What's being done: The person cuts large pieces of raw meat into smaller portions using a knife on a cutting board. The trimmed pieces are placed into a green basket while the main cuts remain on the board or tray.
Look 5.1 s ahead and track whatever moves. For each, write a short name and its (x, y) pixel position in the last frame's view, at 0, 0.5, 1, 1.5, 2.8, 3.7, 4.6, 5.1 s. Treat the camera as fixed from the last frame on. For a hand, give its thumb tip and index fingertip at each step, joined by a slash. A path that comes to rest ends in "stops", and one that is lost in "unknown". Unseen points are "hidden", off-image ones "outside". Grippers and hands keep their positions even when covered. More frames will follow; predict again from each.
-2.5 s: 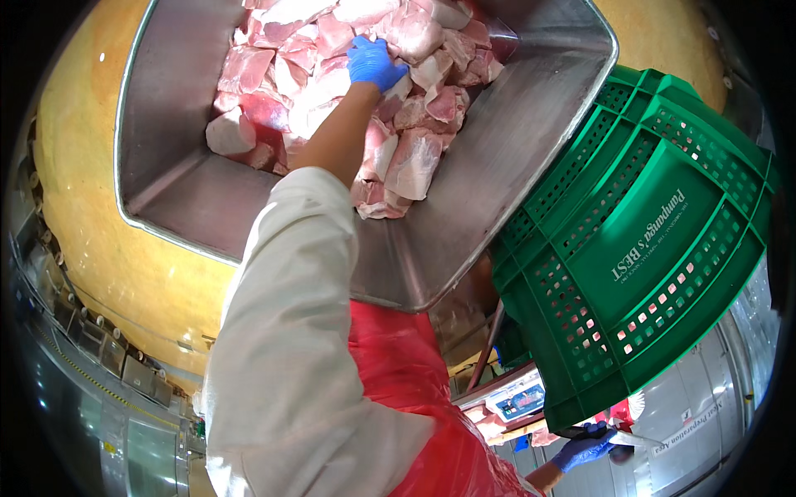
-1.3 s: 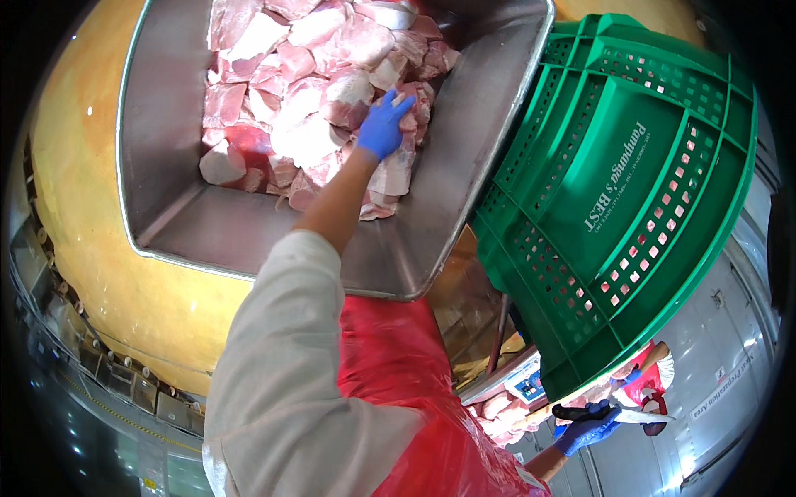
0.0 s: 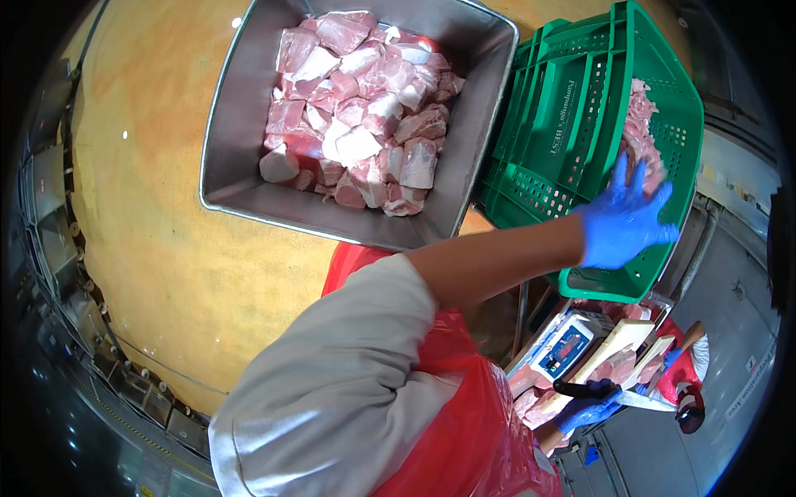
black-handled butcher knife: (612, 395) (593, 406) (598, 402) (600, 401) (541, 423) (603, 362) (569, 373) (579, 409)
pink pork loin chunk: (403, 200) (403, 200) (406, 203) (405, 203) (608, 362) (608, 384) stops
left hand: (657, 238)/(677, 217) (370, 174)/(364, 157) (396, 201)/(399, 192) (395, 209)/(397, 205) (606, 358)/(634, 335) (593, 360)/(599, 360) (610, 347)/(615, 338) (664, 285)/(679, 281)
right hand: (619, 389)/(612, 385) (600, 398)/(595, 395) (604, 394)/(601, 391) (603, 394)/(597, 395) (534, 421)/(531, 418) (582, 376)/(586, 373) (554, 388)/(558, 384) (568, 410)/(587, 413)

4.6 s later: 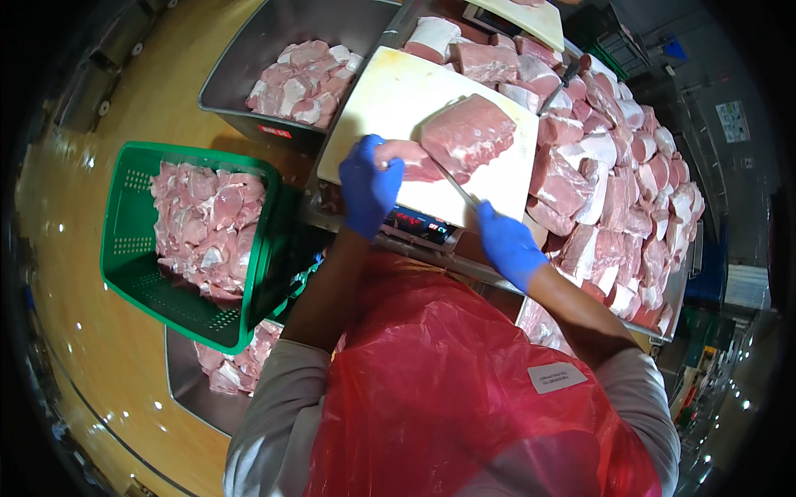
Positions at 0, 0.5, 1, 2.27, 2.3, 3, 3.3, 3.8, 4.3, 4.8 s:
black-handled butcher knife: (466, 196) (519, 187) (452, 138) (503, 240) (510, 238) (551, 208) (522, 212) (430, 135) (517, 172) (437, 105)
pink pork loin chunk: (468, 134) (468, 134) (468, 134) (468, 134) (468, 134) (469, 136) (467, 122) (454, 119) stops
thin pork strip: hidden hidden (431, 145) (243, 161) (211, 179) hidden hidden hidden hidden hidden
small pork trimming: hidden hidden hidden hidden hidden hidden hidden hidden (438, 161) (419, 152)
left hand: (392, 158)/(378, 149) (232, 164)/(216, 142) (430, 153)/(428, 133) (244, 171)/(234, 169) (229, 184)/(216, 183) (431, 144)/(457, 147) (419, 160)/(424, 133) (429, 175)/(428, 172) (441, 161)/(428, 147) (424, 150)/(408, 152)
right hand: (485, 224)/(485, 213) (518, 211)/(533, 167) (462, 198)/(464, 140) (533, 286)/(520, 242) (533, 284)/(526, 240) (545, 235)/(563, 204) (519, 243)/(530, 210) (466, 170)/(445, 134) (536, 207)/(524, 172) (461, 155)/(450, 106)

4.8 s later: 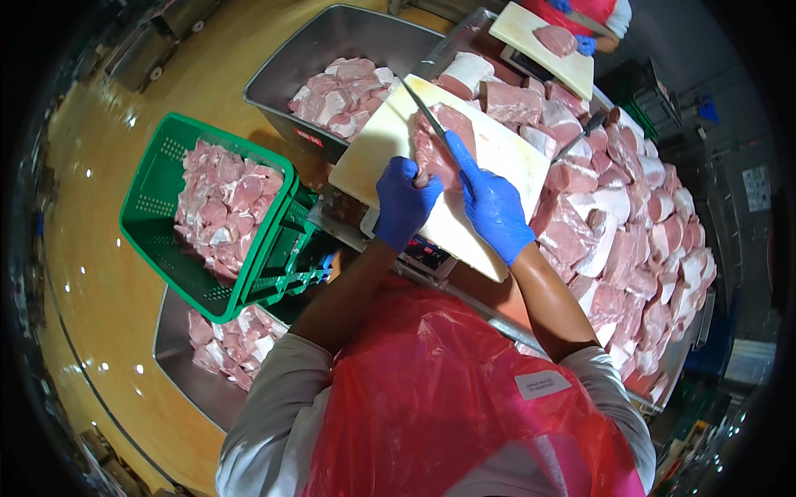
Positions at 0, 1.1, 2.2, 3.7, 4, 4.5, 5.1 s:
black-handled butcher knife: (442, 134) (535, 186) (422, 148) (455, 211) (443, 202) (497, 214) (423, 166)
pink pork loin chunk: (445, 142) (445, 142) (445, 142) (445, 142) (445, 142) (445, 142) (462, 161)
small pork trimming: (423, 178) (244, 194) hidden hidden hidden hidden hidden
rounded pork slice: hidden hidden (425, 172) (390, 204) (372, 199) hidden hidden
left hand: (428, 176)/(413, 176) (226, 197)/(213, 181) (435, 179)/(419, 185) (385, 206)/(376, 197) (355, 196)/(348, 190) (296, 118)/(296, 94) (453, 151)/(477, 147)
right hand: (459, 185)/(453, 136) (523, 204)/(521, 198) (450, 196)/(436, 149) (492, 250)/(463, 211) (478, 242)/(452, 206) (513, 264)/(503, 218) (448, 206)/(426, 165)

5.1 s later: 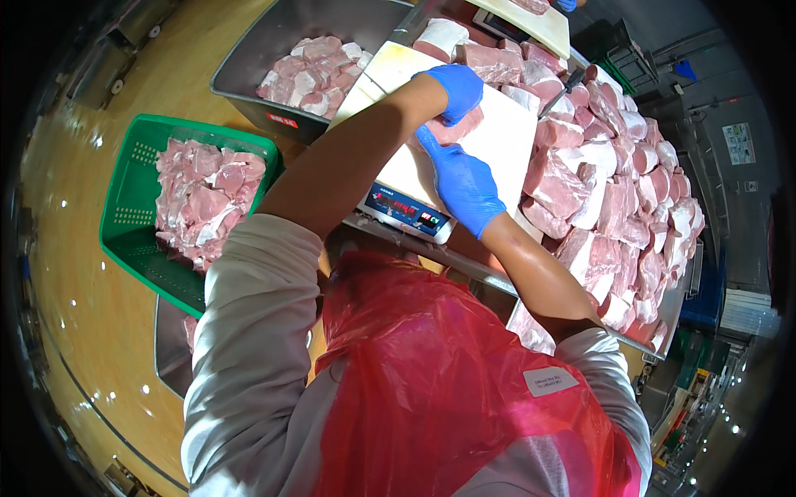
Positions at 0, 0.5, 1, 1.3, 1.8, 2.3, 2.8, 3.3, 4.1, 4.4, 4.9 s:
black-handled butcher knife: (414, 128) (501, 201) (422, 110) (437, 152) (544, 191) (531, 61) (569, 308) (550, 250) (541, 176) (473, 172) (483, 212)
pink pork loin chunk: (453, 121) (444, 120) (450, 113) (450, 113) (450, 113) (381, 23) hidden hidden hidden hidden hidden
pork loin chunk with fat streaks: (556, 185) (556, 185) (556, 185) (556, 185) (556, 185) (556, 185) (555, 201) (542, 195) (460, 125) stops
small pork trimming: hidden hidden (413, 133) (413, 146) (212, 168) hidden hidden hidden hidden hidden hidden
left hand: (442, 112)/(466, 106) (444, 106)/(457, 96) (408, 141)/(399, 147) (404, 150)/(391, 155) (216, 173)/(212, 160) (342, 45)/(345, 43) (534, 195)/(570, 170) (542, 195)/(541, 178) (402, 140)/(403, 121) (424, 169)/(423, 151) (416, 165)/(410, 151)
right hand: (444, 166)/(417, 126) (540, 238)/(510, 200) (450, 166)/(431, 118) (471, 191)/(444, 154) (534, 200)/(528, 202) (526, 56)/(506, 51) (555, 311)/(546, 308) (545, 247)/(539, 238) (533, 170)/(523, 167) (485, 207)/(486, 162) (515, 254)/(490, 210)

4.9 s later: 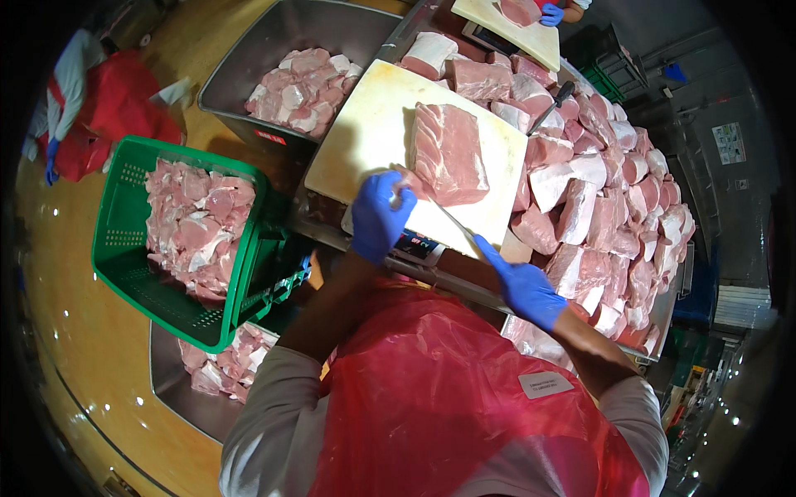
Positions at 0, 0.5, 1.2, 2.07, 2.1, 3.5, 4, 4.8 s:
black-handled butcher knife: (473, 236) (410, 172) (474, 173) (430, 184) (437, 199) (525, 151) (424, 142) (441, 190)
pork loin chunk with fat streaks: (449, 153) (449, 153) (444, 148) (456, 161) (456, 161) (458, 147) (466, 152) (466, 152)
left hand: (405, 190)/(399, 176) (404, 212)/(401, 196) (419, 125)/(423, 103) (414, 188)/(414, 179) (406, 188)/(406, 177) (407, 159)/(419, 144) (414, 180)/(414, 178) (403, 189)/(402, 179)
right hand: (505, 276)/(480, 235) (448, 222)/(423, 177) (472, 176)/(498, 144) (455, 235)/(439, 183) (468, 247)/(449, 198) (516, 156)/(544, 132) (444, 209)/(436, 153) (469, 237)/(452, 191)

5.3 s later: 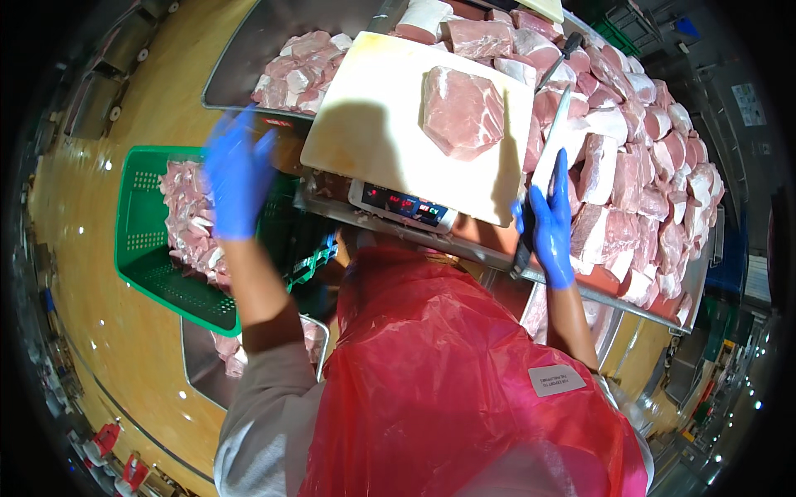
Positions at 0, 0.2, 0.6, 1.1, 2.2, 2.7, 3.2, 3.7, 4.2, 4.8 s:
black-handled butcher knife: (542, 180) (511, 136) (519, 106) (414, 129) (462, 226) (396, 111) (528, 189) (457, 107) (470, 211) (423, 152)
pork loin chunk with fat streaks: (463, 112) (460, 112) (445, 124) (445, 124) (445, 124) (445, 124) (445, 124) (437, 117) stops
thin pork slice: hidden hidden hidden (404, 129) (375, 139) (385, 156) (184, 208) hidden hidden hidden
small pork trimming: hidden hidden hidden hidden hidden hidden hidden hidden (389, 144) (405, 145)
left hand: (267, 147)/(248, 127) (435, 74)/(440, 58) (397, 152)/(390, 137) (395, 133)/(392, 134) (366, 142)/(361, 133) (395, 154)/(386, 153) (199, 190)/(175, 184) (410, 139)/(392, 133) (388, 145)/(369, 140) (392, 154)/(382, 158)
right hand: (532, 190)/(556, 153) (505, 142)/(536, 110) (508, 134)/(530, 86) (433, 198)/(428, 140) (488, 281)/(474, 221) (411, 175)/(405, 114) (522, 219)/(539, 172) (466, 143)/(468, 93) (504, 253)/(475, 207) (459, 202)/(428, 151)

